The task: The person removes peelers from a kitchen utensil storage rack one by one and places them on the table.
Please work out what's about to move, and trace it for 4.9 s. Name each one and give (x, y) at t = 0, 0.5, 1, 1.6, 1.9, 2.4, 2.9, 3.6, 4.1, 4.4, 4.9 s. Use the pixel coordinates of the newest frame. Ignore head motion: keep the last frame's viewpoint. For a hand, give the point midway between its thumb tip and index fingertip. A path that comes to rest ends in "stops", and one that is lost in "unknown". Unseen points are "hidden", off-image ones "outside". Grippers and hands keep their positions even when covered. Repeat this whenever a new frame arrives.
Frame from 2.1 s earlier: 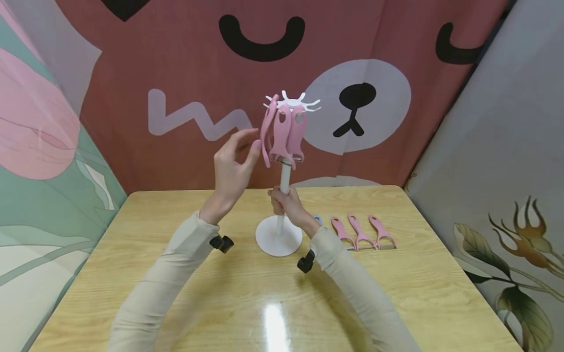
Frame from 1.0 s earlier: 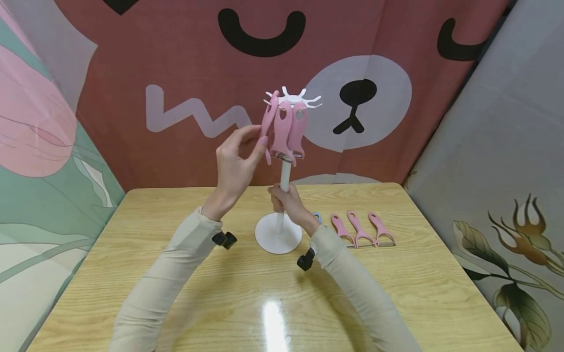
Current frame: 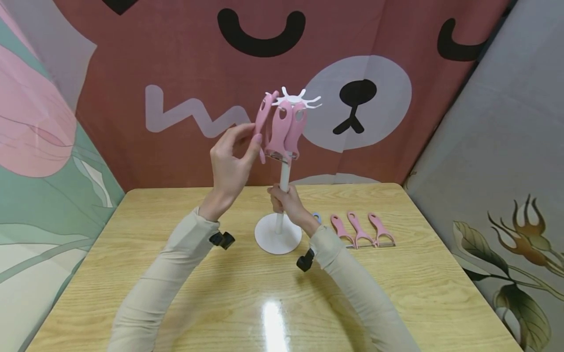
pink peeler: (260, 125) (258, 126) (255, 127) (255, 128) (254, 129) (251, 132) (246, 136) (238, 147) (238, 160) (237, 169) (236, 181)
left hand: (260, 131) (258, 131) (256, 132) (255, 133) (254, 135) (252, 136) (247, 137) (240, 146) (240, 160) (239, 168) (239, 179)

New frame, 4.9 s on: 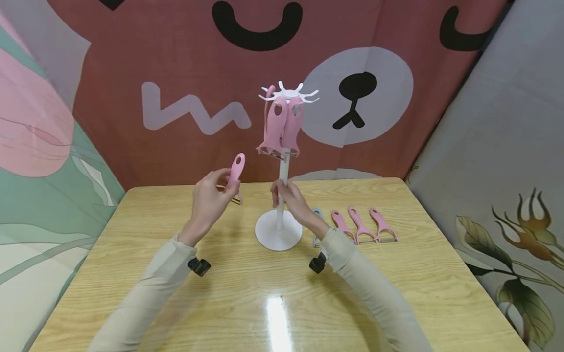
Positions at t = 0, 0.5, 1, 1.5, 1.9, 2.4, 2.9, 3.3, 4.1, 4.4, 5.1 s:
pink peeler: (234, 178) (235, 188) (234, 200) (234, 214) (235, 220) (235, 227) (237, 232) (237, 234) stops
left hand: (237, 177) (238, 185) (237, 198) (238, 211) (237, 219) (236, 229) (238, 234) (240, 236) (239, 237) (239, 237) (237, 228)

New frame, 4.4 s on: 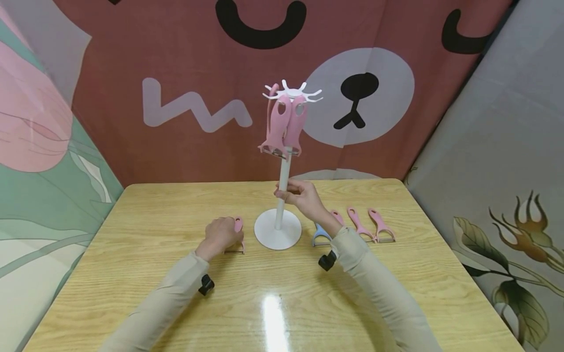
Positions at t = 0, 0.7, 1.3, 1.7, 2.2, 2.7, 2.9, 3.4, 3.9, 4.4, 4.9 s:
left hand: (239, 236) (236, 227) (241, 216) (245, 211) (249, 200) (251, 194) (251, 191) (249, 183) (249, 177) (245, 170) (243, 160)

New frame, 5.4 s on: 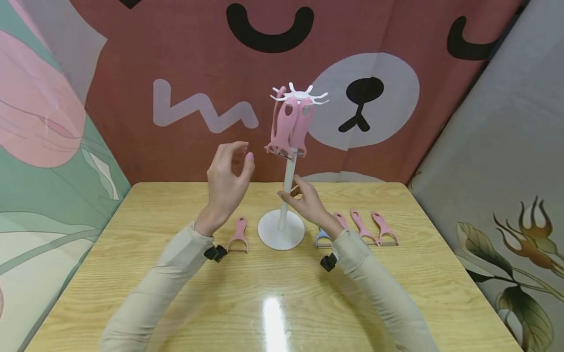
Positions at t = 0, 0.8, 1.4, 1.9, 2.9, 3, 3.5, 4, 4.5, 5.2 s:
left hand: (250, 150) (259, 147) (265, 145) (271, 140) (281, 138) stops

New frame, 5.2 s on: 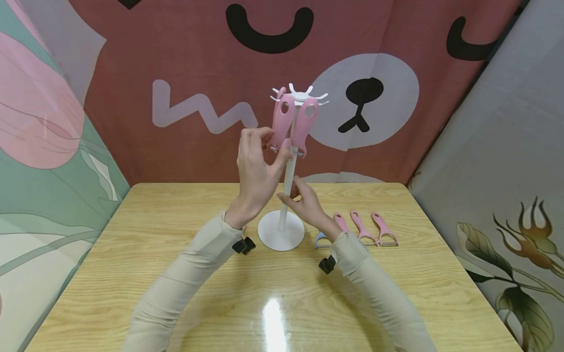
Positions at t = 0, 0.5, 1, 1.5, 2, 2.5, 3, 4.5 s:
pink peeler: (281, 126) (279, 128) (277, 132) (273, 134) (271, 138) (260, 146) (257, 150) (250, 161)
left hand: (284, 138) (282, 139) (280, 143) (277, 144) (274, 148) (264, 155) (260, 157) (253, 169)

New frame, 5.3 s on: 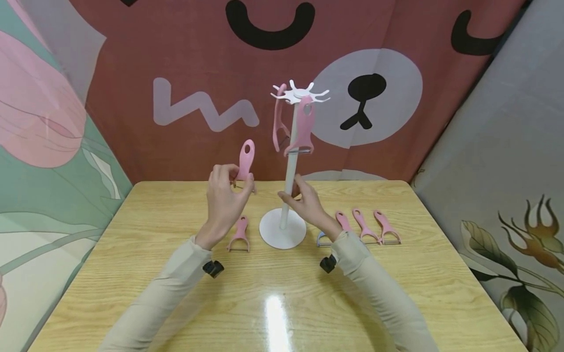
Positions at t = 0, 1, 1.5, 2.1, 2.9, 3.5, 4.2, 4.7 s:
pink peeler: (244, 168) (234, 178) (228, 184) (224, 192) (221, 206) (220, 215) (217, 225) (217, 230)
left hand: (248, 175) (237, 184) (232, 189) (228, 198) (225, 210) (222, 219) (220, 228) (217, 234)

